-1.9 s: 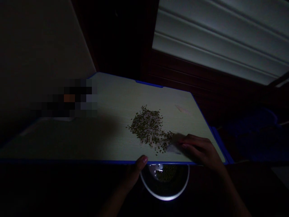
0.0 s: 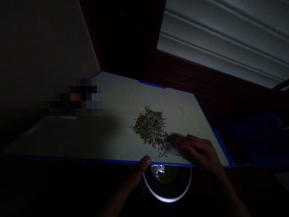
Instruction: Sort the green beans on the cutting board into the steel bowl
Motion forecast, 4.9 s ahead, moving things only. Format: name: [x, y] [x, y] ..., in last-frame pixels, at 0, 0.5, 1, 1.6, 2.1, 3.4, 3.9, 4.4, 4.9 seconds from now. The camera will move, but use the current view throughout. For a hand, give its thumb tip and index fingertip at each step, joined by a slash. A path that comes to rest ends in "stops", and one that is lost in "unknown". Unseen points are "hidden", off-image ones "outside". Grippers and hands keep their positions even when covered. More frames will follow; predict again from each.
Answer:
clear plastic protractor: [175, 148] [175, 156] [176, 158] [174, 156] [175, 158] [172, 157] [172, 160] [171, 155] [172, 160]
right hand: [184, 148]/[178, 146] [183, 152]/[177, 151] [185, 154]/[180, 154] [182, 153]/[175, 151] [184, 154]/[179, 153] [183, 154]/[176, 152] [183, 157]/[176, 155] [182, 153]/[176, 150] [184, 158]/[177, 156]

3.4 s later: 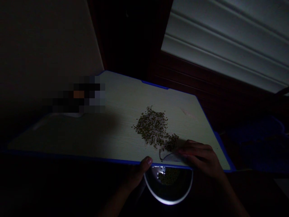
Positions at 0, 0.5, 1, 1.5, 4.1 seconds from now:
clear plastic protractor: [174, 159] [174, 162] [173, 157] [174, 162] [187, 131]
steel bowl: [169, 182] [169, 182] [169, 182] [168, 182] [158, 178]
left hand: [150, 157]/[152, 162] [150, 158]/[153, 162] [150, 158]/[151, 165] [149, 158]/[151, 162] [143, 152]/[146, 152]
right hand: [185, 157]/[178, 154] [185, 160]/[178, 157] [184, 155]/[178, 152] [187, 160]/[179, 158] [200, 134]/[195, 130]

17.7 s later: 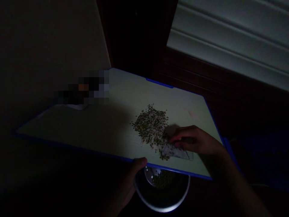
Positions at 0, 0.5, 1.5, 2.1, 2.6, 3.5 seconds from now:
clear plastic protractor: [178, 150] [182, 153] [184, 150] [187, 157] [184, 168] [182, 166]
left hand: [145, 158]/[146, 156] [146, 160]/[146, 159] [145, 159]/[149, 161] [146, 159]/[149, 163] [144, 159]/[148, 162] [145, 158]/[150, 161]
right hand: [175, 148]/[169, 144] [182, 148]/[176, 148] [183, 145]/[178, 145] [183, 152]/[178, 152] [185, 160]/[180, 161] [180, 158]/[174, 159]

